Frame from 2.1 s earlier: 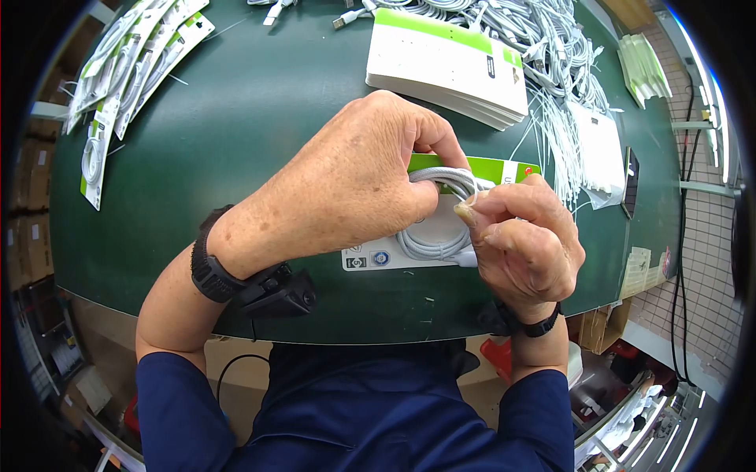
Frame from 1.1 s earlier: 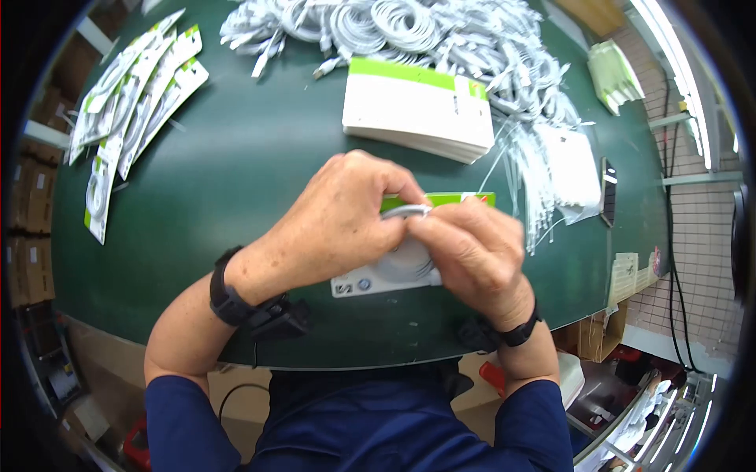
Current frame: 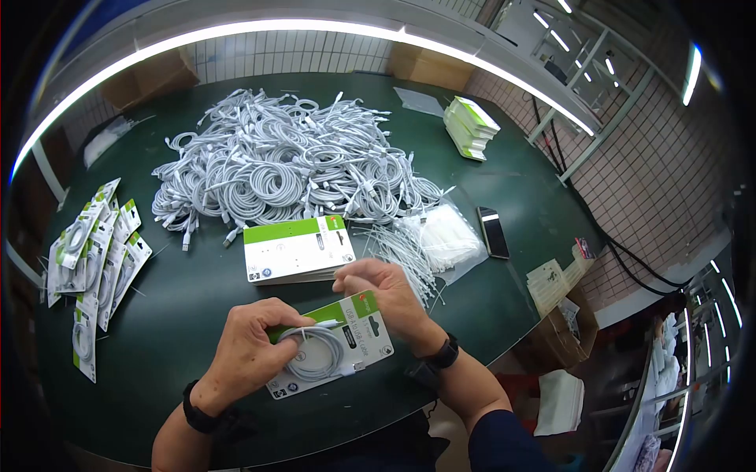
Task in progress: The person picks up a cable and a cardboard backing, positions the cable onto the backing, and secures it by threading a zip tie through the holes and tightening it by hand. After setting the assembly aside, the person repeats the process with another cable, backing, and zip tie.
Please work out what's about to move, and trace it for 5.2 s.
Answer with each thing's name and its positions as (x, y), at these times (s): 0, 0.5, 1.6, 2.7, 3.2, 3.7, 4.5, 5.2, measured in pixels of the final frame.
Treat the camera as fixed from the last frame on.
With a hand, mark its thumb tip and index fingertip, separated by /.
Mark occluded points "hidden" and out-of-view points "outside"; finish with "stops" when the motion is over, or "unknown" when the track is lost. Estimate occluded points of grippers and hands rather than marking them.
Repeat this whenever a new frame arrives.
green and white cardboard backing: (330, 346) (335, 345) (341, 360) (343, 344) (346, 343) (315, 300) (311, 289) (311, 302)
coiled white cable: (312, 353) (315, 355) (327, 367) (333, 349) (338, 347) (301, 319) (313, 303) (310, 323)
white zip tie: (304, 337) (305, 338) (323, 357) (321, 325) (322, 326) (284, 285) hidden hidden
left hand: (294, 342)/(311, 326) (296, 343)/(313, 325) (313, 363)/(336, 337) (320, 362)/(336, 336) (318, 352)/(327, 339) (297, 321)/(284, 304) (299, 302)/(300, 291) (309, 316)/(293, 307)
right hand: (344, 280)/(335, 276) (345, 349)/(317, 320) (333, 328)/(330, 327) (334, 318)/(333, 320) (334, 322)/(333, 322) (369, 251)/(348, 256) (321, 298)/(339, 247) (322, 312)/(309, 295)

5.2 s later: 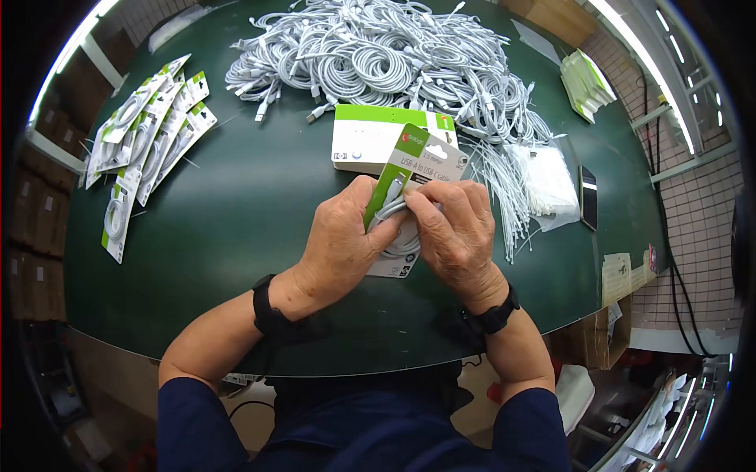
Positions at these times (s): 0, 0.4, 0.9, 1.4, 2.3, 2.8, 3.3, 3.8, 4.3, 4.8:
coiled white cable: (400, 224) (400, 227) (403, 223) (402, 221) (392, 206) (396, 223) (414, 222) (401, 210) stops
left hand: (400, 216)/(384, 201) (409, 223)/(390, 210) (411, 223)/(392, 200) (406, 206)/(391, 197) (389, 191)/(379, 182) (405, 208)/(389, 197) (394, 229)/(401, 187) (389, 197)/(384, 173) (391, 197)/(382, 177) (390, 195)/(374, 173)
right hand: (418, 216)/(412, 190) (425, 215)/(413, 200) (423, 205)/(427, 192) (427, 207)/(435, 191) (457, 187)/(470, 168) (421, 208)/(421, 188) (407, 223)/(420, 161) (422, 212)/(423, 174) (419, 212)/(420, 181) (422, 211)/(426, 180)

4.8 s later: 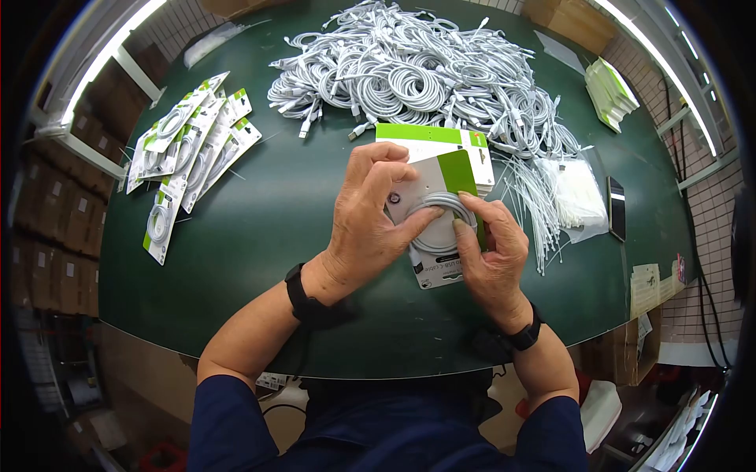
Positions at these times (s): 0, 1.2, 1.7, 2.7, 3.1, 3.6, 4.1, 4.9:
green and white cardboard backing: (436, 218) (433, 199) (427, 193) (443, 234) (444, 233) (453, 216) (433, 194) (417, 179)
coiled white cable: (438, 224) (437, 205) (436, 205) (458, 246) (459, 246) hidden hidden hidden
white zip tie: hidden hidden hidden (418, 190) (423, 194) (415, 159) (374, 131) (364, 121)
white zip tie: hidden hidden hidden (504, 192) (495, 190) (509, 198) (512, 187) (524, 200)
left hand: (429, 209)/(415, 189) (425, 186)/(422, 167) (428, 199)/(421, 174) (448, 248)/(455, 230) (449, 246)/(460, 230) (442, 255)/(460, 224) (429, 218)/(439, 186) (420, 207)/(424, 183)
right hand: (459, 223)/(461, 195) (490, 197)/(494, 176) (513, 201)/(520, 191) (509, 199)/(518, 200) (503, 197)/(510, 197) (518, 192)/(522, 190) (512, 186)/(516, 184) (515, 197)/(521, 193)

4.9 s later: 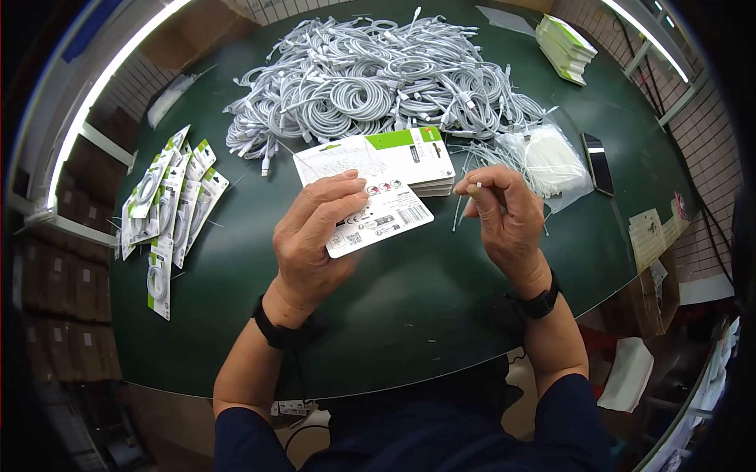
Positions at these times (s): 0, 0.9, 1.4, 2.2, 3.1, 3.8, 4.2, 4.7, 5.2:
green and white cardboard backing: (360, 196) (360, 204) (364, 210) (365, 217) (424, 278) (395, 257) (395, 258) (395, 245) (381, 229)
coiled white cable: hidden hidden hidden hidden hidden (395, 258) (396, 259) (399, 246) (388, 231)
white zip tie: (295, 156) hidden hidden hidden (352, 224) hidden hidden hidden hidden
white zip tie: (477, 186) (457, 248) (443, 250) (432, 255) (475, 240) (394, 246) (402, 242) (408, 245) (400, 259)
left hand: (372, 222)/(365, 199) (381, 231)/(364, 222) (382, 237)/(370, 229) (390, 245)/(376, 234) (430, 280)/(416, 270) (371, 216)/(381, 196) (389, 222)/(390, 202) (393, 225)/(387, 202) (374, 208)/(374, 185)
right hand: (467, 186)/(472, 180) (459, 256)/(469, 244) (459, 259)/(467, 245) (427, 262)/(433, 252) (460, 272)/(449, 243) (414, 250)/(400, 246) (412, 237)/(413, 235) (415, 252)/(420, 251) (409, 291)/(418, 292)

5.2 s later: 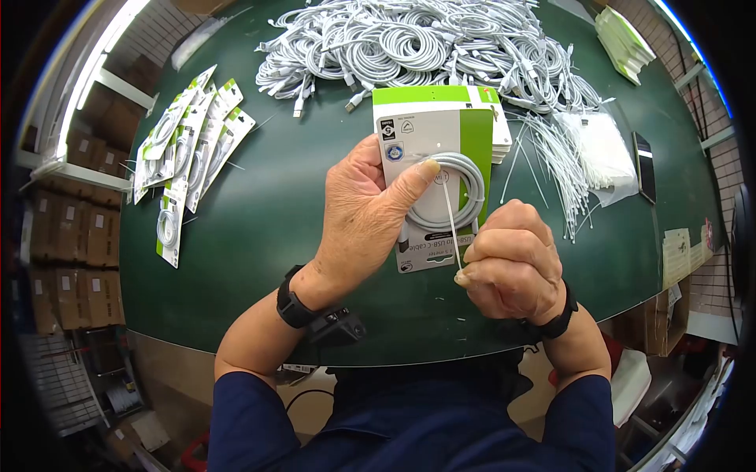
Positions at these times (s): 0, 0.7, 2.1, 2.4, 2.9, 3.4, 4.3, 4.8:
green and white cardboard backing: (435, 189) (441, 200) (461, 216) stops
coiled white cable: (443, 192) (444, 202) (458, 225) (458, 224) (460, 224) (460, 224) (458, 223) (459, 231)
white zip tie: (452, 227) (457, 239) (475, 225) (476, 225) (481, 221) (481, 220) (478, 217) (474, 220)
left hand: (432, 163)/(432, 136) (438, 177)/(441, 150) (463, 203)/(457, 175) (463, 204)/(458, 175) (464, 207)/(459, 177) (464, 205)/(459, 176) (463, 204)/(459, 177) (462, 211)/(458, 176)
right hand: (455, 265)/(470, 269) (451, 249)/(442, 232) (479, 214)/(479, 208) (477, 210)/(480, 203) (485, 203)/(492, 198) (482, 199)/(490, 193) (477, 193)/(485, 189) (481, 205)/(473, 196)

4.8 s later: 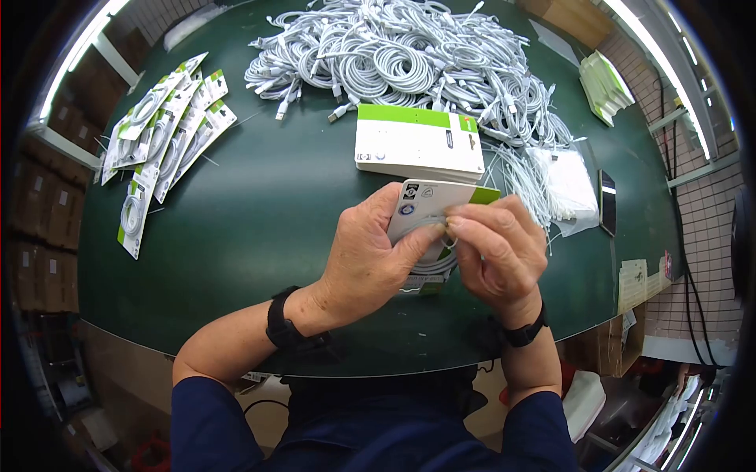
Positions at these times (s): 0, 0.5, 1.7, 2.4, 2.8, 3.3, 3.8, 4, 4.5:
green and white cardboard backing: (435, 234) (433, 237) (464, 264) (451, 266) (443, 268) (455, 262) (445, 267) (429, 243) (428, 223)
coiled white cable: (432, 249) (432, 246) (460, 278) (447, 280) (439, 276) (452, 271) (444, 276) (435, 251) (434, 222)
white zip tie: (449, 240) (450, 230) (463, 231) (461, 220) (447, 221) (461, 210) (458, 213) (434, 219) (434, 189)
left hand: (437, 231)/(436, 197) (438, 226)/(434, 199) (456, 269)/(454, 237) (450, 281)/(438, 235) (450, 268)/(438, 242) (450, 271)/(449, 237) (451, 271)/(444, 244) (439, 230)/(432, 198) (431, 216)/(398, 128)
right hand: (456, 227)/(453, 218) (461, 220)/(462, 212) (465, 207)/(463, 219) (467, 191)/(461, 202) (451, 194)/(451, 201) (467, 189)/(464, 195) (465, 191)/(461, 197) (489, 180)/(478, 169) (448, 206)/(450, 182)

